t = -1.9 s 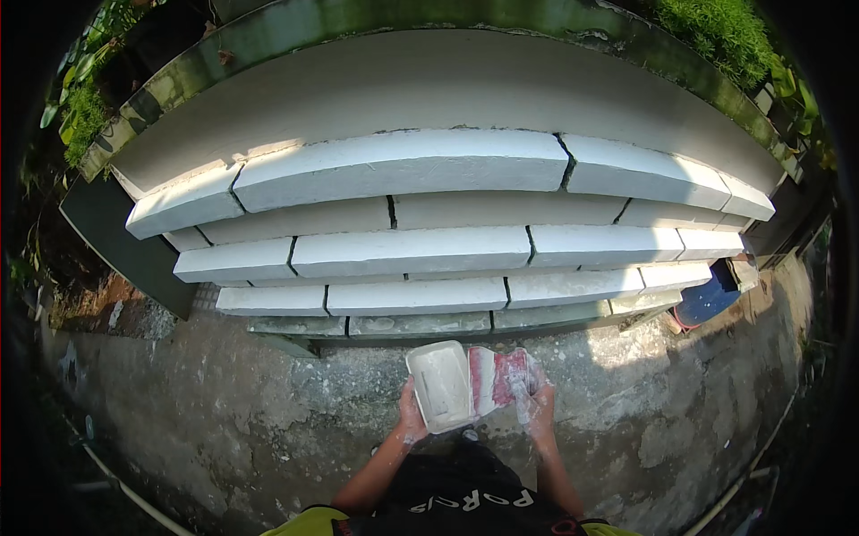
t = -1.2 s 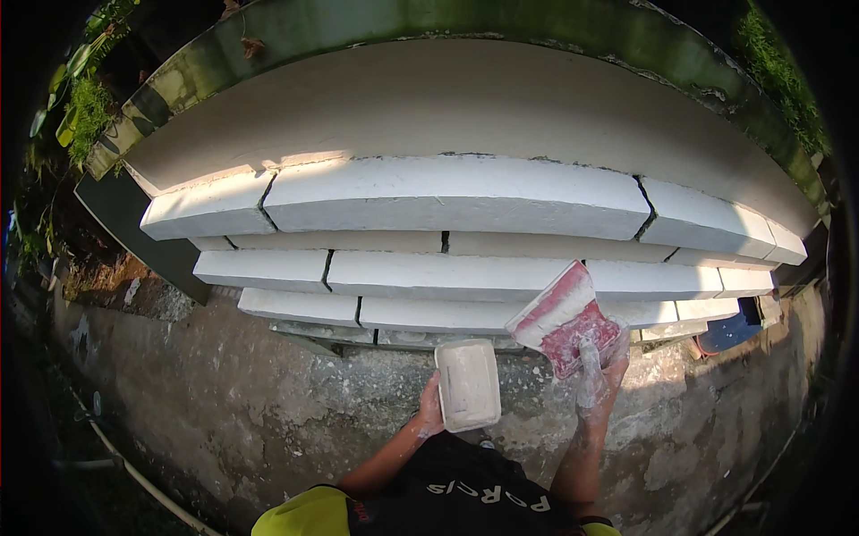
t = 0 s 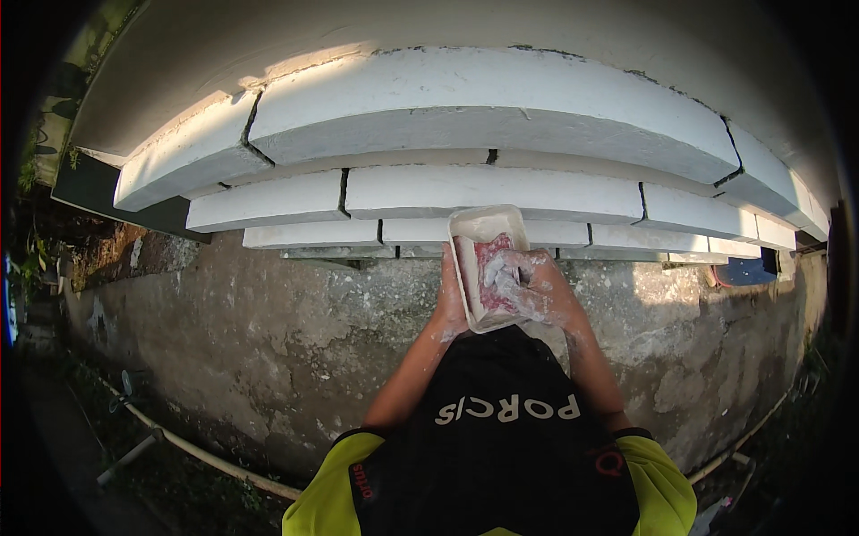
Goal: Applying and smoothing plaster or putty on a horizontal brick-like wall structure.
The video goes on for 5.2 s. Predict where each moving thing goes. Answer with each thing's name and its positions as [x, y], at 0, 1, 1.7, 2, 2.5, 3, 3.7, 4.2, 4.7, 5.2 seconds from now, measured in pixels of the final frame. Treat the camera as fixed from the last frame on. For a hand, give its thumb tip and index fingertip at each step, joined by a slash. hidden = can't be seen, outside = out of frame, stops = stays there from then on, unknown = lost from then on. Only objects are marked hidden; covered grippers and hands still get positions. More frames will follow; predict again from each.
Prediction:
white rectangular plastic tray: [487, 265] [469, 281] [457, 288] [456, 285] [461, 283] [463, 282] [470, 278] [468, 275] [468, 279] [466, 284]
red plastic putty scraper: [491, 272] [692, 122] [565, 25] [567, 18] [594, 33] [643, 65] [682, 72] [690, 63] [710, 55] [736, 76]
left hand: [442, 246]/[487, 237] [412, 273]/[458, 251] [400, 284]/[439, 260] [401, 281]/[441, 259] [405, 276]/[446, 256] [410, 273]/[450, 254] [419, 267]/[456, 248] [417, 265]/[452, 244] [421, 266]/[457, 245] [415, 274]/[449, 253]
right hand: [497, 291]/[495, 275] [707, 173]/[721, 124] [595, 22]/[602, 6] [604, 31]/[612, 20] [624, 45]/[638, 34] [667, 82]/[685, 76] [701, 88]/[719, 76] [711, 84]/[730, 68] [742, 85]/[728, 89] [764, 94]/[744, 91]

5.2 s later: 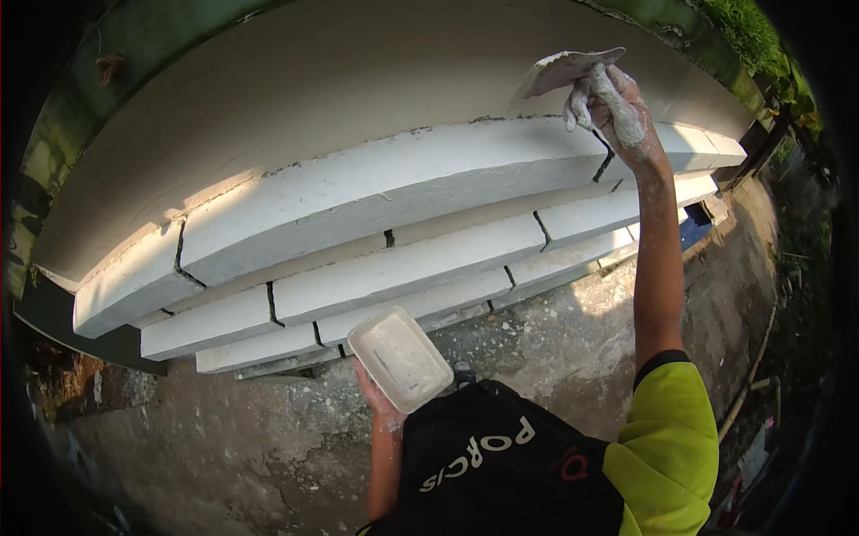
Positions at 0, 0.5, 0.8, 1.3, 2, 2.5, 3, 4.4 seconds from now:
red plastic putty scraper: [564, 71] [593, 114] [559, 116] [529, 92] [516, 89] [521, 91] [490, 128] [404, 97]
right hand: [593, 71]/[577, 81] [639, 43]/[605, 82] [586, 88]/[567, 78] [546, 78]/[512, 54] [542, 85]/[515, 56] [551, 87]/[525, 60] [539, 107]/[537, 73] [435, 93]/[443, 70]

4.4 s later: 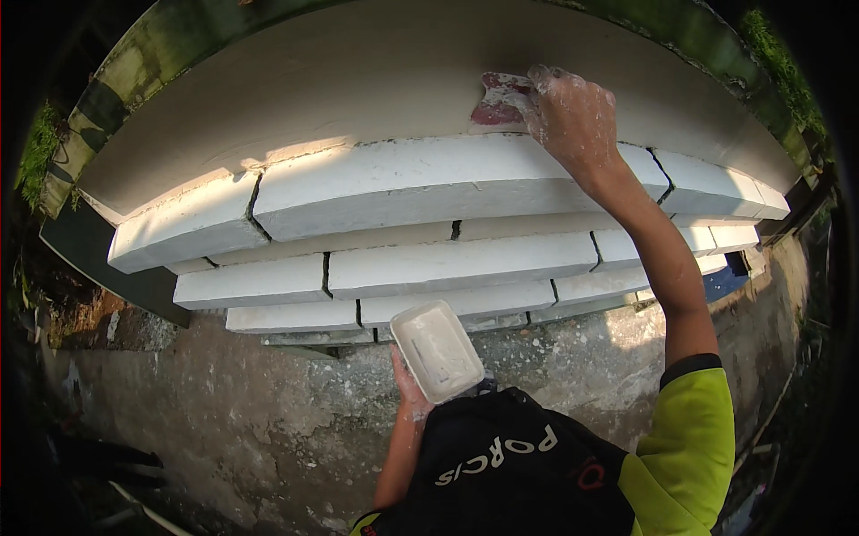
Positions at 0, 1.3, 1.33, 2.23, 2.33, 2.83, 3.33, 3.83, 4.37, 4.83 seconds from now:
red plastic putty scraper: [502, 102] [591, 101] [597, 100] [620, 128] [627, 119] [647, 139] [614, 126] [608, 102] [588, 120] [595, 110]
left hand: [387, 348]/[425, 328] [397, 348]/[430, 329] [397, 348]/[430, 330] [405, 346]/[438, 328] unknown
right hand: [530, 104]/[541, 84] [610, 111]/[623, 91] [614, 109]/[628, 89] [640, 130]/[653, 115] [645, 128]/[660, 113] [660, 143]/[673, 127] [635, 131]/[647, 114] [622, 111]/[641, 92] [613, 124]/[628, 104] [609, 126]/[626, 109]

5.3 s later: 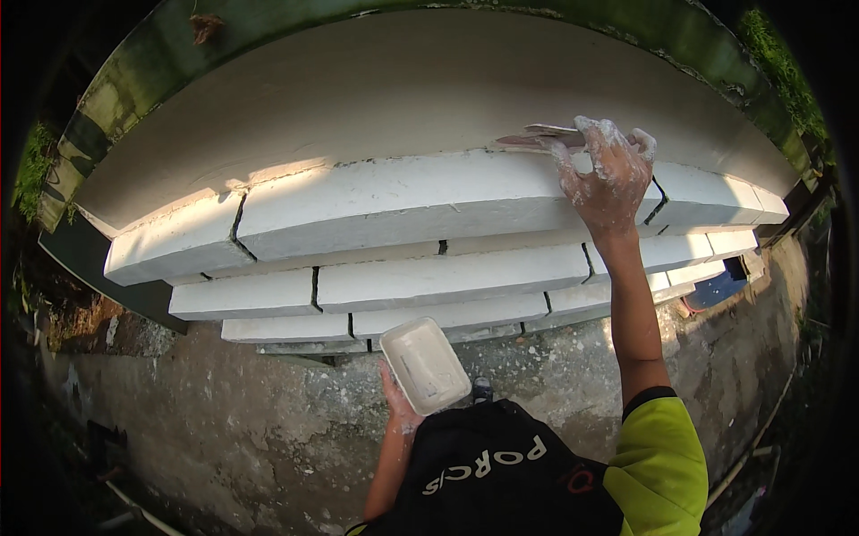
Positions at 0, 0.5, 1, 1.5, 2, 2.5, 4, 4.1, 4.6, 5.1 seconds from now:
white rectangular plastic tray: [424, 366] [428, 362] [423, 363] [440, 364] [487, 360] [541, 373] [549, 367] [536, 371] [502, 369] [502, 357]
red plastic putty scraper: [540, 138] [508, 128] [549, 126] [523, 332] [509, 398] [553, 383] [616, 337] [617, 335] [658, 313] [684, 161]
left hand: [377, 364]/[413, 345] [379, 361]/[418, 343] [375, 362]/[410, 342] [393, 353]/[426, 337] [454, 340]/[491, 335] [501, 338]/[540, 345] [520, 338]/[547, 342] [506, 342]/[535, 346] [469, 342]/[503, 348] [470, 334]/[503, 332]
right hand: [559, 144]/[577, 123] [533, 134]/[549, 113] [569, 141]/[600, 124] [549, 352]/[553, 334] [521, 425]/[536, 401] [570, 420]/[585, 384] [621, 388]/[633, 347] [621, 389]/[634, 345] [668, 333]/[685, 319] [691, 173]/[710, 155]

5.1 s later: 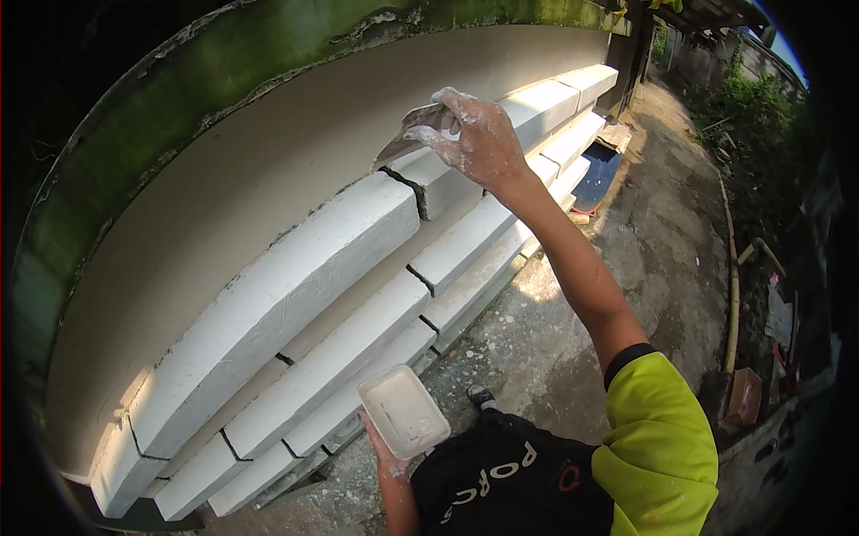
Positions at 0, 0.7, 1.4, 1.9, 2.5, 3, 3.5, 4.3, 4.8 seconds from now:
white rectangular plastic tray: [404, 411] [404, 405] hidden hidden hidden [401, 411] [393, 413] [386, 412] [381, 412]
red plastic putty scraper: [413, 134] [393, 138] [380, 139] [359, 141] [364, 142] [385, 149] [377, 142] [365, 164] [390, 363]
right hand: [433, 138]/[438, 103] [393, 137]/[410, 106] [385, 140]/[406, 108] [358, 148]/[382, 112] [372, 140]/[386, 109] [392, 149]/[408, 117] [386, 146]/[396, 115] [377, 154]/[382, 124] [418, 374]/[407, 334]

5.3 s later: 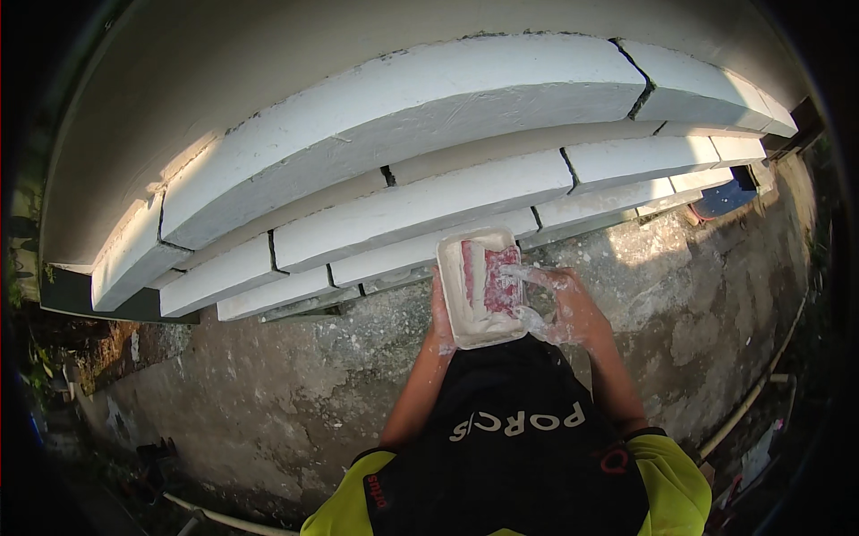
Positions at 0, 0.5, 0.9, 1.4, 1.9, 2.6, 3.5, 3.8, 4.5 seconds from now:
white rectangular plastic tray: [482, 287] [495, 286] [494, 282] [494, 278] [493, 274] [496, 277] [486, 280] stops
red plastic putty scraper: [494, 279] [499, 278] [500, 270] [509, 266] [511, 264] [508, 266] [513, 268] [506, 272] [510, 265]
left hand: [434, 264]/[478, 250] [454, 264]/[489, 255] unknown
right hand: [524, 316]/[518, 272] [510, 287]/[512, 254] [523, 271]/[527, 242] [528, 279]/[525, 250] [520, 283]/[521, 255] [515, 288]/[514, 259] [532, 279]/[533, 256] [517, 293]/[514, 277] [537, 265]/[540, 241]

